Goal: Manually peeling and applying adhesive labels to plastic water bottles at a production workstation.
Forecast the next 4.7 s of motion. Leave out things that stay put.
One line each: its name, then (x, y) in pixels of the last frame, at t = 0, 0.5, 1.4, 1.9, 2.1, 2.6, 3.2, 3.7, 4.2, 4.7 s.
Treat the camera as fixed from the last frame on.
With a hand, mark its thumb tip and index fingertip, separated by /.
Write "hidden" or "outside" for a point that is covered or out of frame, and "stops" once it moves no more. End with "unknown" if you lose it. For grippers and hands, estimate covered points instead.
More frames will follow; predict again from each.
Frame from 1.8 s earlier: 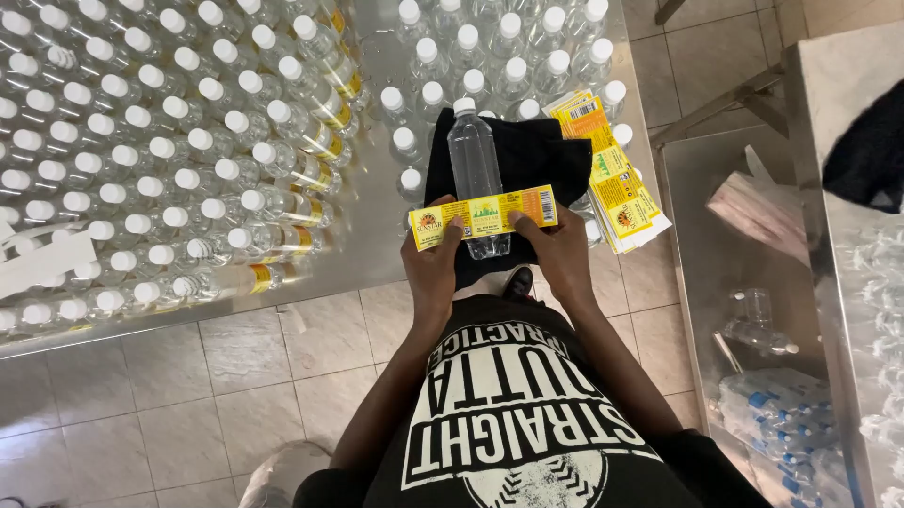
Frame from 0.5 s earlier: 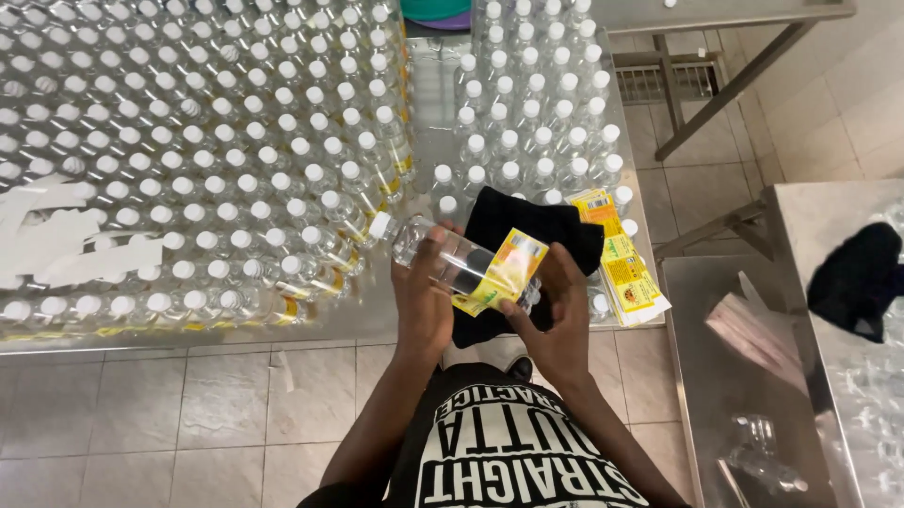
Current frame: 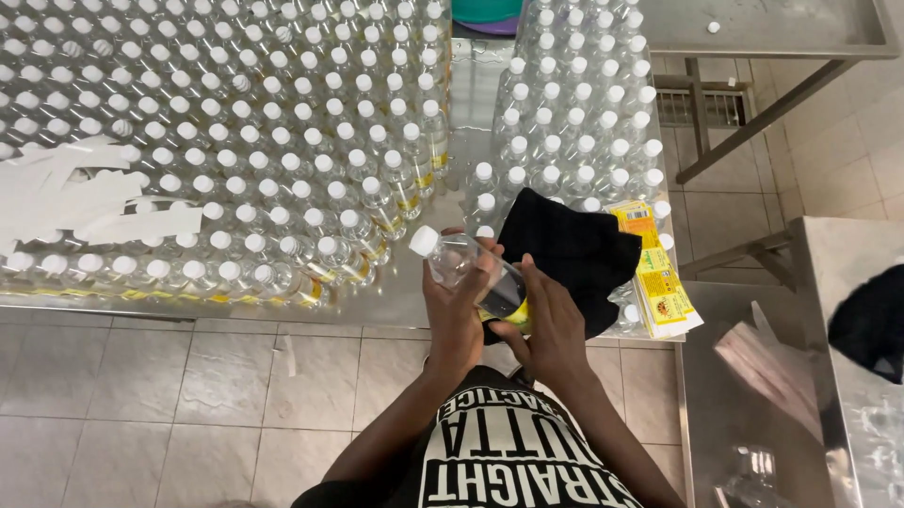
clear water bottle with white cap: (477, 277) (494, 303) (409, 327) (356, 316) (342, 299) (316, 291) stops
yellow bottle label: (514, 312) (418, 293) (389, 338) (366, 319) (357, 312) (341, 299) stops
yellow bottle label: hidden hidden hidden hidden hidden hidden (656, 269) (656, 269) (656, 269) (689, 272)
left hand: (490, 258)/(457, 228) (511, 340)/(491, 267) (412, 352)/(388, 312) (371, 329)/(345, 308) (358, 314)/(327, 295) (356, 303)/(371, 305) (530, 420)/(552, 308) (561, 279)/(562, 221) (524, 246)/(520, 223) (595, 300)/(598, 272)
right hand: (487, 324)/(527, 261) (486, 323)/(529, 281) (373, 367)/(396, 303) (336, 336)/(345, 294) (328, 321)/(344, 275) (373, 351)/(367, 322) (575, 300)/(511, 246) (568, 325)/(555, 298) (651, 323)/(660, 305) (729, 328)/(736, 321)

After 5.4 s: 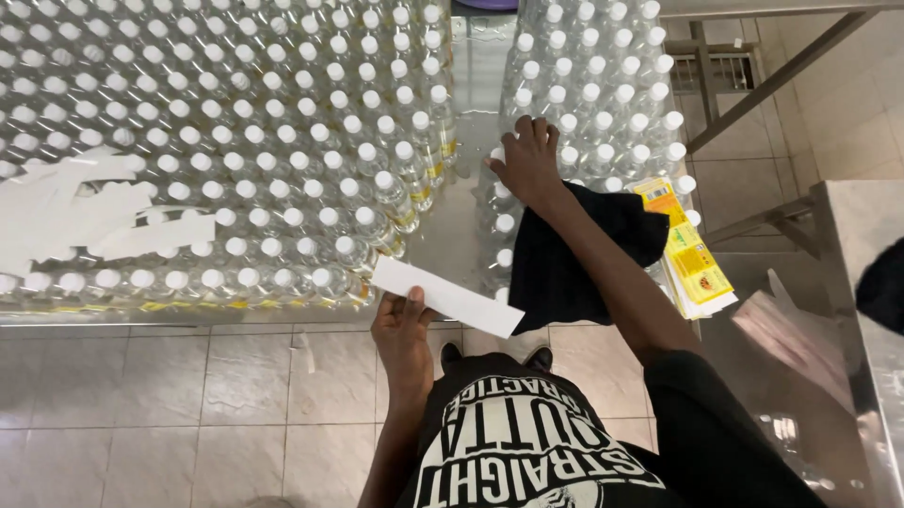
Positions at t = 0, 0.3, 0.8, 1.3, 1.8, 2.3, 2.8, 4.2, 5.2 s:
clear water bottle with white cap: (496, 172) (489, 169) (591, 112) (571, 244) (570, 227) stops
yellow bottle label: (448, 296) (384, 302) (410, 302) (514, 294) (564, 269) (616, 266) (607, 287) (423, 327) (397, 317)
left hand: (416, 285)/(415, 277) (341, 300)/(354, 285) (364, 285)/(377, 277) (472, 271)/(488, 274) (533, 260)/(525, 251) (566, 261)/(565, 252) (574, 270)/(573, 258) (427, 295)/(403, 271) (383, 307)/(405, 291)
right hand: (493, 160)/(508, 142) (485, 159)/(497, 147) (638, 65)/(647, 60) (559, 171)/(572, 185) (567, 233)/(571, 209) (591, 275)/(619, 228) (609, 257)/(625, 234) (456, 299)/(449, 277) (416, 318)/(416, 307)

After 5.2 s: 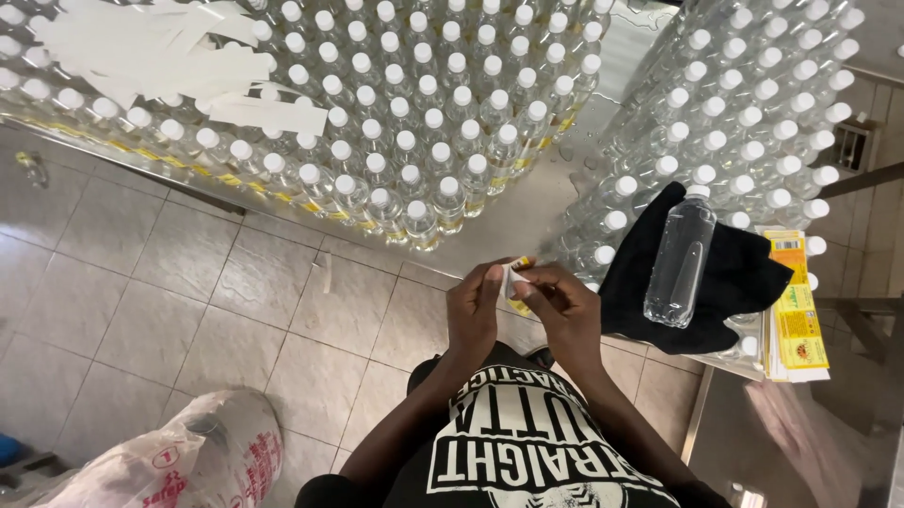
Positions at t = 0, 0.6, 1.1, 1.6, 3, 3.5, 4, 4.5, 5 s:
clear water bottle with white cap: (678, 260) (678, 260) (678, 260) (678, 260) (678, 260) (678, 260) (678, 260) (678, 260) (722, 247)
yellow bottle label: (518, 279) (618, 244) (619, 250) (608, 248) (696, 317) (679, 295) (669, 289) (662, 289) (700, 286)
white label backing strip: (504, 279) (254, 106) (263, 110) stops
left hand: (499, 265)/(520, 256) (177, 105)/(195, 94) (367, 153)/(375, 140) (578, 259)/(577, 236) (724, 397)/(723, 378) (671, 295)/(654, 286) (655, 289)/(640, 275) (656, 286)/(647, 268) (685, 286)/(662, 257)
right hand: (520, 286)/(523, 275) (664, 275)/(674, 265) (682, 267)/(681, 252) (610, 316)/(609, 285) (734, 327)/(736, 313) (737, 307)/(725, 305) (716, 294)/(714, 294) (695, 294)/(693, 295) (717, 314)/(750, 297)

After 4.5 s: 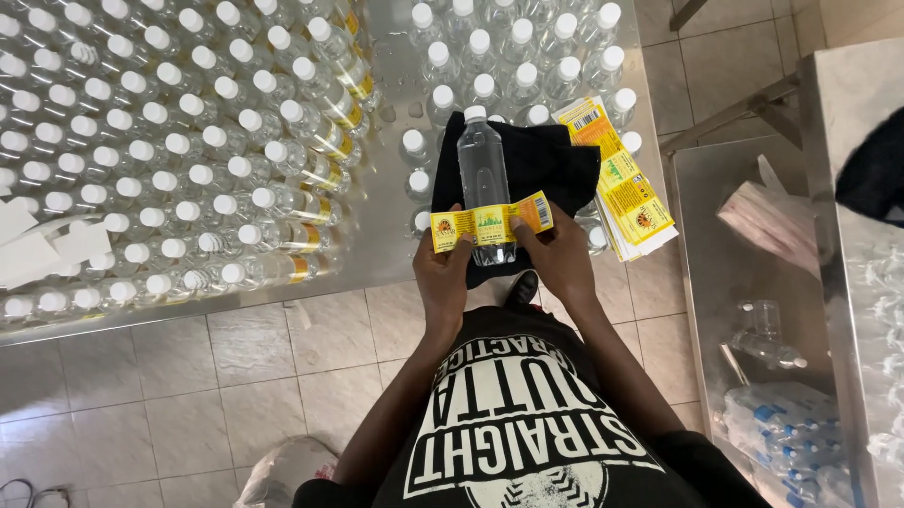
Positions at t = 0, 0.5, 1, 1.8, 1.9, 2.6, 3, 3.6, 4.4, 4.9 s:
clear water bottle with white cap: (486, 188) (488, 175) (406, 203) (492, 283) (468, 294) (399, 283) (359, 265) (354, 109) (351, 123) (351, 123)
yellow bottle label: (490, 224) (499, 217) (476, 212) (399, 253) (388, 267) (373, 303) (356, 300) (365, 132) (371, 141) (371, 141)
left hand: (468, 233)/(460, 215) (462, 237)/(447, 209) (392, 186)/(353, 150) (481, 342)/(459, 254) (460, 362)/(430, 255) (391, 314)/(351, 274) (366, 327)/(355, 270) (370, 337)/(350, 306) (402, 308)/(400, 272) (403, 163)/(399, 138)
right hand: (507, 223)/(519, 216) (506, 247)/(551, 203) (486, 262)/(552, 203) (490, 303)/(520, 253) (465, 308)/(511, 242) (379, 323)/(393, 256) (357, 293)/(350, 237) (353, 123)/(349, 63) (354, 128)/(362, 47) (537, 241)/(540, 193)

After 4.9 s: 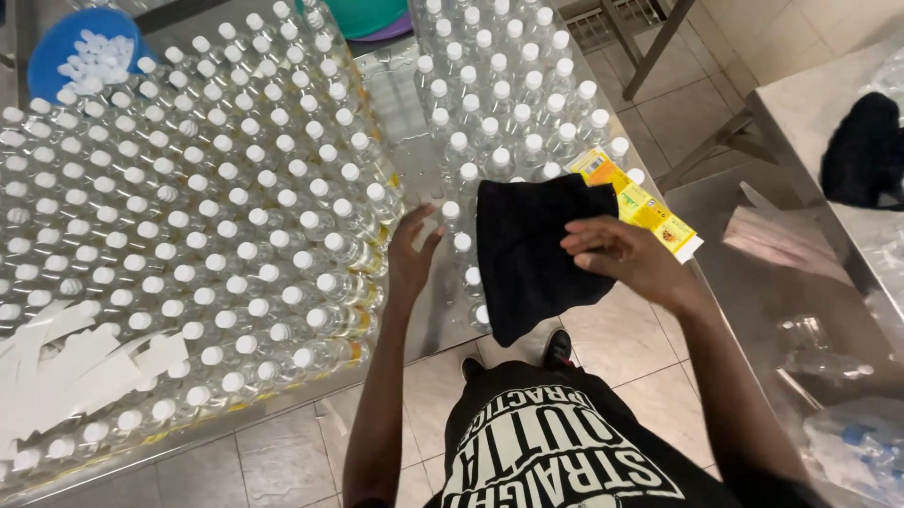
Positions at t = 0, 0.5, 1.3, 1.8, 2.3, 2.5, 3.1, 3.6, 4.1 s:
clear water bottle with white cap: (427, 78) (427, 78) (417, 82) (615, 110) (545, 242) (524, 242) (527, 226) stops
yellow bottle label: (636, 206) (636, 206) (636, 206) (636, 206) (636, 206) (636, 206) (636, 206) (656, 214) (601, 217)
left hand: (441, 230)/(433, 210) (450, 194)/(449, 186) (416, 68)/(398, 58) (603, 57)/(550, 64) (521, 193)/(496, 161) (488, 249)/(474, 223) (500, 293)/(504, 274) (595, 238)/(576, 201) (584, 207)/(575, 180)
right hand: (579, 264)/(570, 226) (664, 294)/(662, 264) (777, 303)/(765, 287) (645, 189)/(659, 97) (518, 240)/(543, 214) (500, 239)/(532, 211) (643, 251)/(640, 230) (722, 232)/(725, 220) (651, 243)/(645, 245)

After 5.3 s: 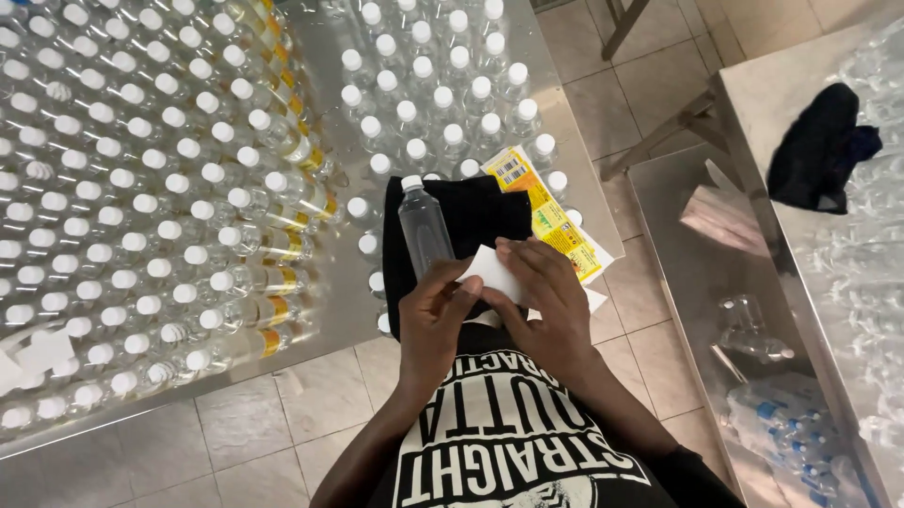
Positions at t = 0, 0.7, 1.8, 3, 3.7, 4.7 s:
yellow bottle label: (504, 277) (501, 281) (502, 227) (459, 239) (465, 253) (494, 250)
white label backing strip: hidden hidden (482, 246) (83, 340) (64, 352) (64, 352)
left hand: (476, 279)/(477, 258) (472, 279)/(477, 255) (438, 289)/(464, 257) (9, 391)/(26, 380) (282, 331)/(268, 289) (463, 345)/(459, 326)
right hand: (479, 290)/(497, 252) (521, 261)/(521, 256) (521, 238)/(519, 232) (491, 255)/(493, 240) (494, 276)/(493, 263) (513, 240)/(517, 228)

